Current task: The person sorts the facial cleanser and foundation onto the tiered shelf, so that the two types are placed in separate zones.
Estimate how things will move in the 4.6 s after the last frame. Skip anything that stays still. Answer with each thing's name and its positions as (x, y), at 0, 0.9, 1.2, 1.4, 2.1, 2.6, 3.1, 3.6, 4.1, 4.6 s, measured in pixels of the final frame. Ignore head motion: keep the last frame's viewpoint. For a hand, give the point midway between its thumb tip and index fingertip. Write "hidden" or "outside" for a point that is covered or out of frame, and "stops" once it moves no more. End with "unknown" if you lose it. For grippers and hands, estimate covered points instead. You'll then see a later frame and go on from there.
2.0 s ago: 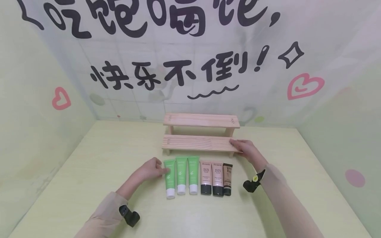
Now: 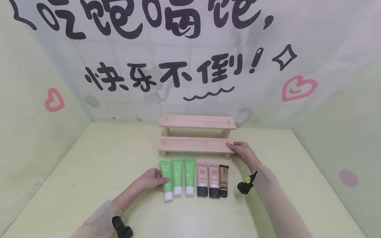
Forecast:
green facial cleanser tube: (167, 180) (167, 173) (171, 171) (173, 169) (182, 165) (187, 161) (191, 157) (194, 152) (198, 148) (201, 144)
left hand: (167, 181) (167, 173) (172, 170) (174, 168) (183, 164) (188, 160) (191, 156) (194, 152) (199, 147) (202, 144)

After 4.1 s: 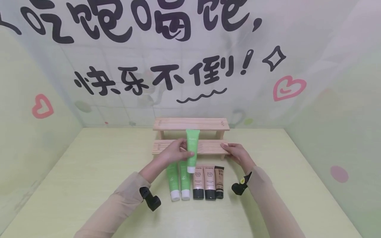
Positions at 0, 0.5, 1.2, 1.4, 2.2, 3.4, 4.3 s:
green facial cleanser tube: (192, 150) (195, 146) (200, 141) (201, 138) (201, 128) (208, 112) (216, 109)
left hand: (193, 149) (196, 146) (201, 140) (202, 138) (202, 127) (208, 112) (216, 108)

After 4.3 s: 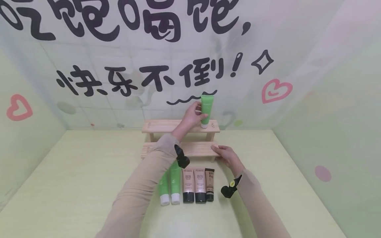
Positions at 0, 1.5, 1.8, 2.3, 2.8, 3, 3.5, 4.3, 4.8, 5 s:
left hand: (206, 109) (196, 120) (193, 121) (188, 124) (181, 130) (179, 132) (176, 136) (167, 149) (162, 158) (158, 162)

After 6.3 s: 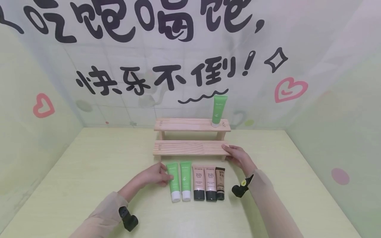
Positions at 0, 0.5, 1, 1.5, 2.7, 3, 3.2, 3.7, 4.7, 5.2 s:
green facial cleanser tube: (174, 182) (174, 181) (175, 182) (176, 181) (172, 175) (173, 169) (174, 166) (177, 161) (182, 152) (183, 147)
left hand: (170, 175) (174, 182) (176, 184) (178, 185) (173, 178) (174, 171) (175, 169) (177, 164) (183, 153) (183, 148)

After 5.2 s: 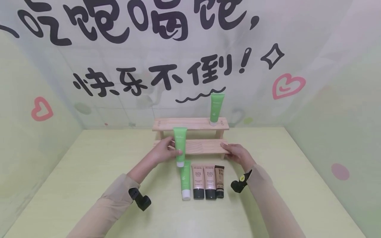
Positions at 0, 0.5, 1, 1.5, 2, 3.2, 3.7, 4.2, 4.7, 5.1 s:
green facial cleanser tube: (180, 146) (183, 140) (186, 135) (187, 130) (188, 125) (189, 111) (190, 110) stops
left hand: (181, 147) (184, 141) (186, 137) (188, 132) (188, 126) (189, 111) (191, 109) (192, 109) (191, 112) (187, 117)

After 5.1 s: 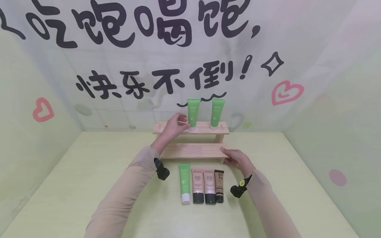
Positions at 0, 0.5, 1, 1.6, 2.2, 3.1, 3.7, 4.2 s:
left hand: (189, 120) (186, 124) (184, 133) (181, 143) (179, 153) (180, 174) (183, 177) (188, 182)

